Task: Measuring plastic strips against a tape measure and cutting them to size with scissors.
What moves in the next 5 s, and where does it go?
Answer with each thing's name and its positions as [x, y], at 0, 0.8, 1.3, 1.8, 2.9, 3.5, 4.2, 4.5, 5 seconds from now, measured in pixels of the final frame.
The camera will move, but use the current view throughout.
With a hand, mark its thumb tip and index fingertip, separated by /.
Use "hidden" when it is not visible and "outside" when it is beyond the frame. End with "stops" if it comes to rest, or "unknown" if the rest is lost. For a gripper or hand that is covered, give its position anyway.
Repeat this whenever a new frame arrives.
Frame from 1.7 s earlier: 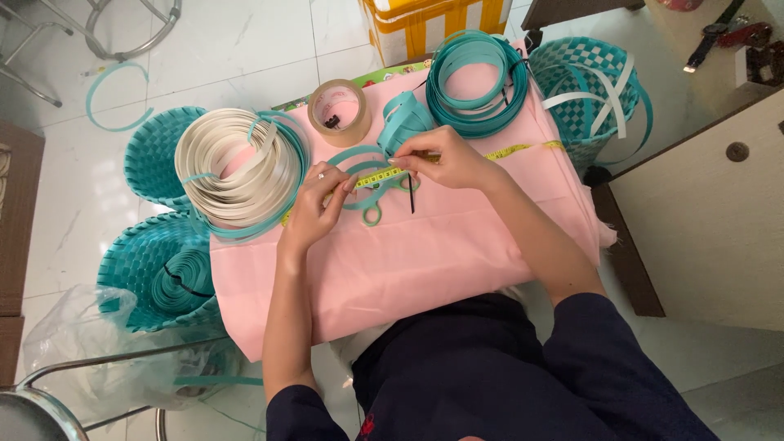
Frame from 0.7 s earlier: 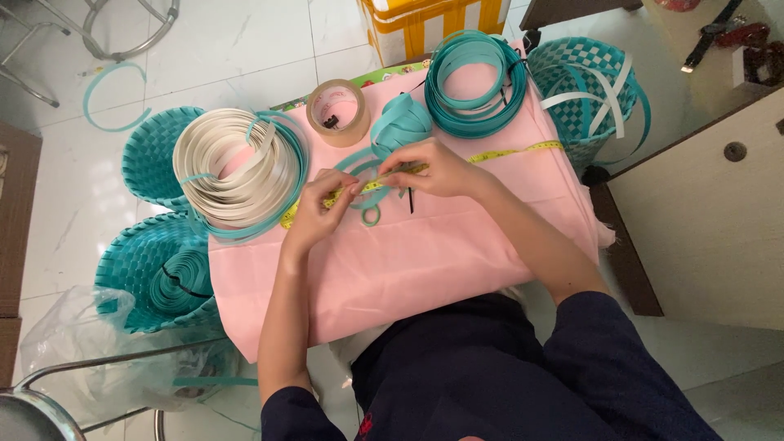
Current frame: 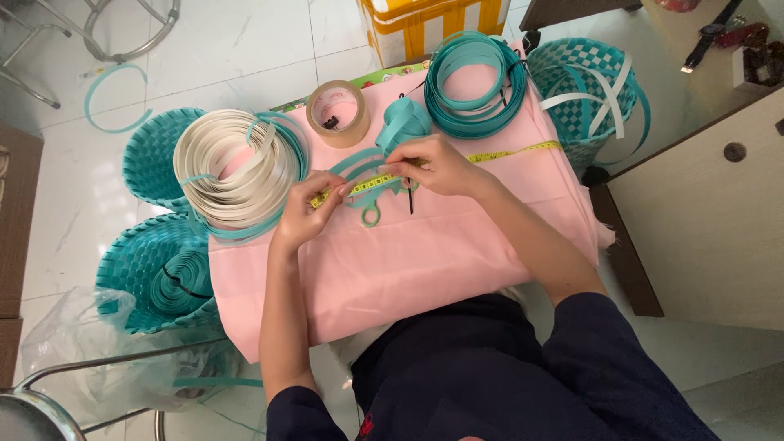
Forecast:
left hand: [343, 188]/[348, 192] [340, 186]/[348, 192] [368, 182]/[367, 185] [369, 174]/[377, 176] [363, 182]/[371, 176] [367, 184]/[374, 172] [360, 181]/[367, 174] [361, 183]/[369, 174] [365, 181]/[372, 189]
right hand: [388, 169]/[387, 172] [388, 167]/[385, 171] [383, 170]/[379, 175] [383, 173]/[376, 132] [382, 173]/[375, 138] [384, 172]/[377, 136] [389, 178]/[384, 172] stops

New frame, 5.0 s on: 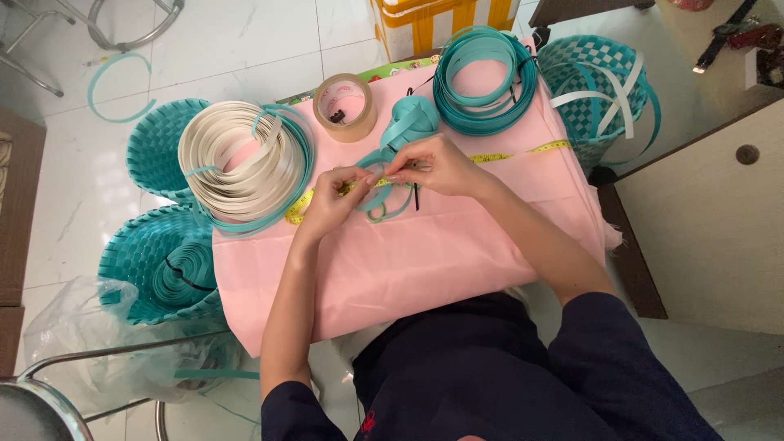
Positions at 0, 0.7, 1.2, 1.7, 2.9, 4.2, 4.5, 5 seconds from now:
yellow tape measure: [382, 181] [383, 153] [377, 150] [376, 149] [374, 147] [352, 135] [358, 150] [368, 145]
green-handled scissors: [380, 200] [380, 200] [379, 205] [388, 215] [383, 200] [423, 114] [415, 131] [425, 121]
light teal plastic strip: [377, 164] [367, 165] [363, 168] [361, 167] [358, 168] [362, 179] [356, 165] [362, 189]
left hand: [371, 178]/[378, 186] [356, 159]/[365, 169] [349, 156]/[360, 166] [351, 153]/[360, 166] [345, 152]/[355, 163] [322, 151]/[325, 154] [336, 155]/[343, 163] [341, 156]/[347, 167]
right hand: [394, 178]/[388, 174] [386, 194]/[392, 190] [377, 213]/[384, 190] [411, 226]/[403, 214] [399, 199]/[395, 191] [443, 126]/[430, 91] [416, 143]/[417, 97] [407, 137]/[433, 94]

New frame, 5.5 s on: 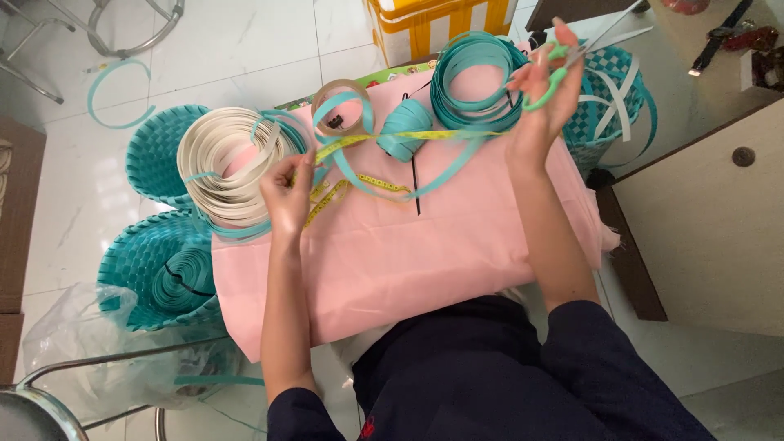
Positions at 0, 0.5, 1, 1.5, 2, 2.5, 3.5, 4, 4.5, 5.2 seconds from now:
yellow tape measure: [349, 142] [353, 143] [352, 141] [366, 150] [361, 153] [376, 195] [380, 183] [363, 145] stops
green-handled scissors: [566, 61] [384, 191] [378, 201] [380, 188] [412, 173] [399, 170] [414, 158] [383, 203] stops
light teal plastic strip: [392, 196] [333, 177] [331, 175] [348, 183] [347, 182] [373, 214] [371, 197] [346, 186] stops
left hand: [310, 158]/[316, 164] [315, 153]/[322, 169] [312, 153]/[321, 167] [335, 163]/[342, 172] [328, 163]/[335, 171] [365, 192]/[368, 197] [357, 182]/[362, 190] [323, 160]/[332, 168] [332, 160]/[340, 170] [335, 161]/[344, 172]
right hand: [543, 60]/[559, 26] [382, 215]/[372, 180] [374, 216]/[366, 203] [375, 202]/[369, 190] [387, 192]/[391, 155] [387, 200]/[388, 167] [385, 172]/[394, 134] [374, 227]/[375, 211] [374, 224]/[375, 208] [373, 220]/[373, 206]

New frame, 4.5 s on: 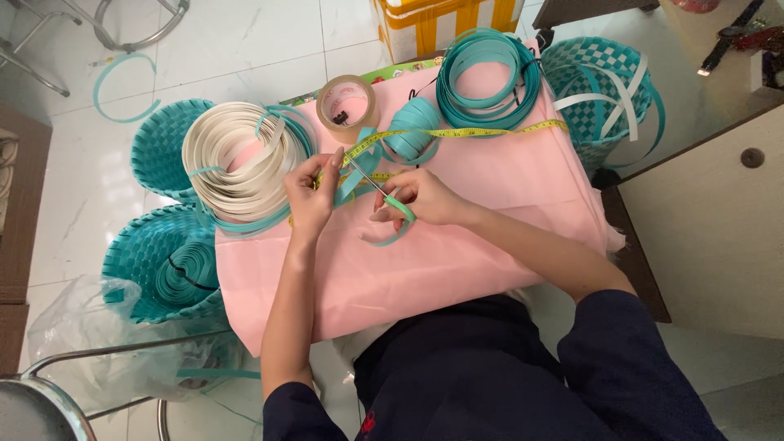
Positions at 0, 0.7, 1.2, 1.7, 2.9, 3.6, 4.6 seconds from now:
green-handled scissors: [386, 196] [386, 194] [386, 196] [387, 195] [387, 193] [387, 194] [395, 179]
right hand: [378, 221]/[379, 206] [377, 217]/[377, 204] [377, 219]/[379, 206] [379, 220]/[379, 205] [380, 217]/[381, 202] [376, 219]/[380, 202] [383, 205]/[387, 166]

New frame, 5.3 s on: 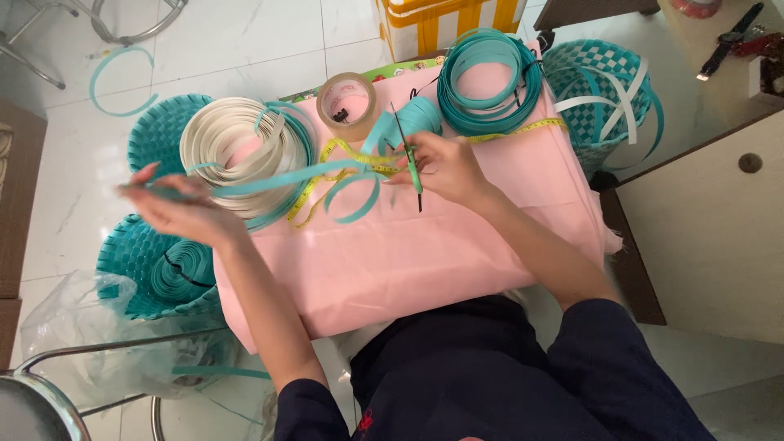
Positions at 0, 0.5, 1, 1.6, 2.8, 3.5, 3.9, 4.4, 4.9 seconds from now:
green-handled scissors: [409, 154] [367, 182] [371, 188] [404, 217] stops
light teal plastic strip: [300, 176] [276, 221] [300, 260] [280, 261] [265, 334] [309, 310] [310, 299] [304, 280] [309, 279]
small light teal strip coil: [416, 120] [416, 120] [416, 120] [416, 120] [400, 72] stops
left hand: [124, 195]/[154, 171] [75, 391]/[100, 391] [270, 347]/[270, 333] [296, 279]/[270, 260] [233, 302]/[234, 295] [301, 282]/[295, 275] [295, 267]/[297, 258] [294, 251]/[296, 242] [296, 250]/[289, 236]
right hand: [394, 183]/[403, 147] [393, 202]/[368, 157] [385, 193]/[374, 170] [395, 161]/[397, 150] [392, 97]/[382, 75] [455, 206]/[459, 152] [454, 206]/[457, 154] [451, 201]/[457, 150] [453, 192]/[454, 150]

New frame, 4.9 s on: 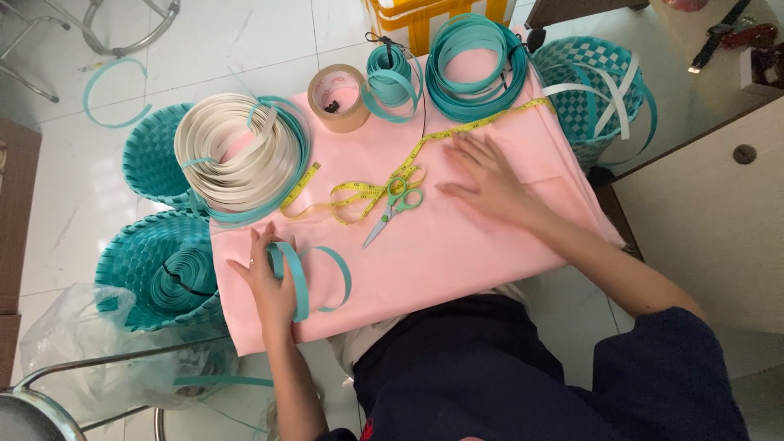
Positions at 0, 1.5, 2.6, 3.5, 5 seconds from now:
light teal plastic strip: [301, 279] [405, 233] [403, 222] stops
left hand: [288, 250]/[281, 236] [260, 294]/[237, 276] [251, 270]/[216, 261] [275, 283]/[276, 252] [399, 261]/[383, 230]
right hand: [442, 189]/[442, 149] [562, 180]/[589, 173] [552, 179]/[570, 157] [557, 176]/[573, 156] [416, 182]/[383, 163]

